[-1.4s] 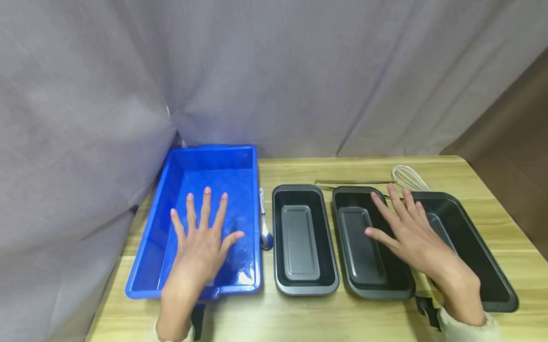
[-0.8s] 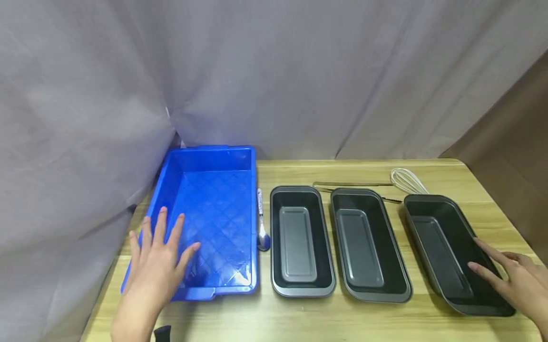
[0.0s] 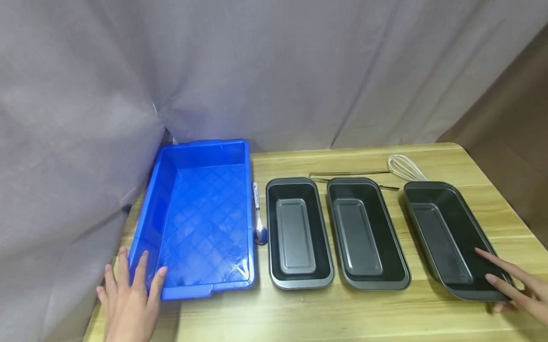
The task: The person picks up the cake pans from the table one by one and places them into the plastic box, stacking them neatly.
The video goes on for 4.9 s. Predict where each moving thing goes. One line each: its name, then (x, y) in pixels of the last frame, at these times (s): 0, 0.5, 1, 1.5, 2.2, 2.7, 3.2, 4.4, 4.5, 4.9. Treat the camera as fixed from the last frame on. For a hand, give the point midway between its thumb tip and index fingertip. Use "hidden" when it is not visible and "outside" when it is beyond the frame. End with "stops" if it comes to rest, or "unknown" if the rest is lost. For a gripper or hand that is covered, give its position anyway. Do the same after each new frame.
dark metal loaf pan: (452, 237) (450, 237) (445, 215) (400, 193) (332, 177) (283, 170) (218, 194) (191, 210) stops
right hand: (489, 260) (489, 261) (475, 252) (434, 226) (361, 205) (311, 194) (249, 209) (217, 223) (217, 224) (218, 229)

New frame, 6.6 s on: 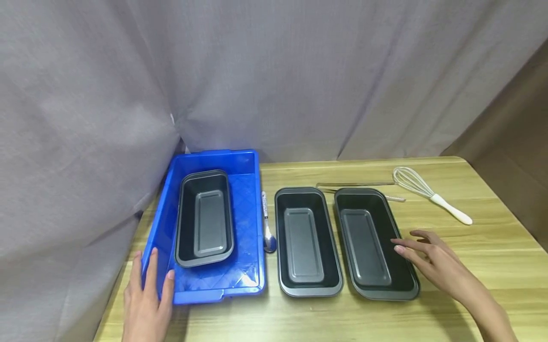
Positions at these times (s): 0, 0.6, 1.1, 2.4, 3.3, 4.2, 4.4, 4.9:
dark metal loaf pan: (373, 242) (373, 242) (374, 242) (375, 220) (325, 195) (235, 202) (219, 207) (206, 212)
right hand: (401, 245) (404, 247) (406, 255) (397, 247) (351, 221) (265, 220) (249, 224) (233, 225)

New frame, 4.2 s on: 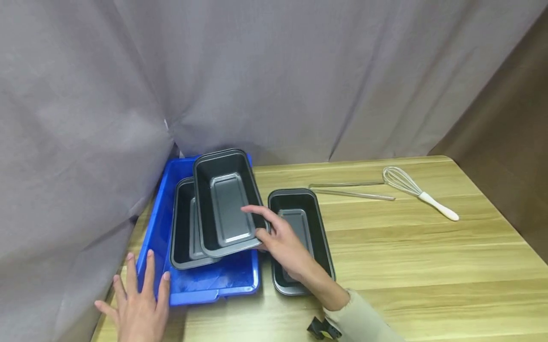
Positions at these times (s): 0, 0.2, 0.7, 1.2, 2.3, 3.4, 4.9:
dark metal loaf pan: (230, 202) (214, 208) (201, 213) (197, 217) stops
right hand: (258, 220) (243, 224) (227, 226) (220, 225) (219, 227) (232, 235) (327, 248)

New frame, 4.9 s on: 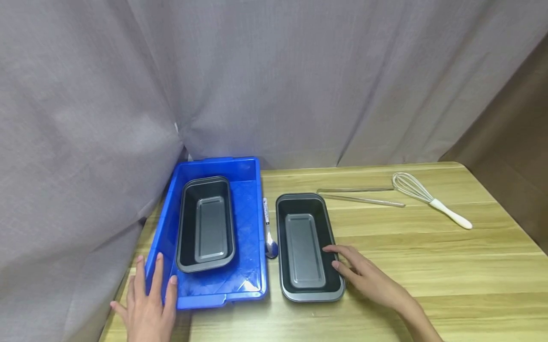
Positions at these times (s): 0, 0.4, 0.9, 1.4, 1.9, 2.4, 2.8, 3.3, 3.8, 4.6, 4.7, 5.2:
dark metal loaf pan: (308, 246) (308, 246) (310, 242) (312, 230) (309, 218) (297, 214) (290, 208) (266, 202) (230, 210) (205, 217) stops
right hand: (335, 254) (335, 259) (338, 259) (340, 250) (336, 247) (324, 243) (315, 238) (294, 228) (258, 231) (230, 231) (230, 230) (227, 235)

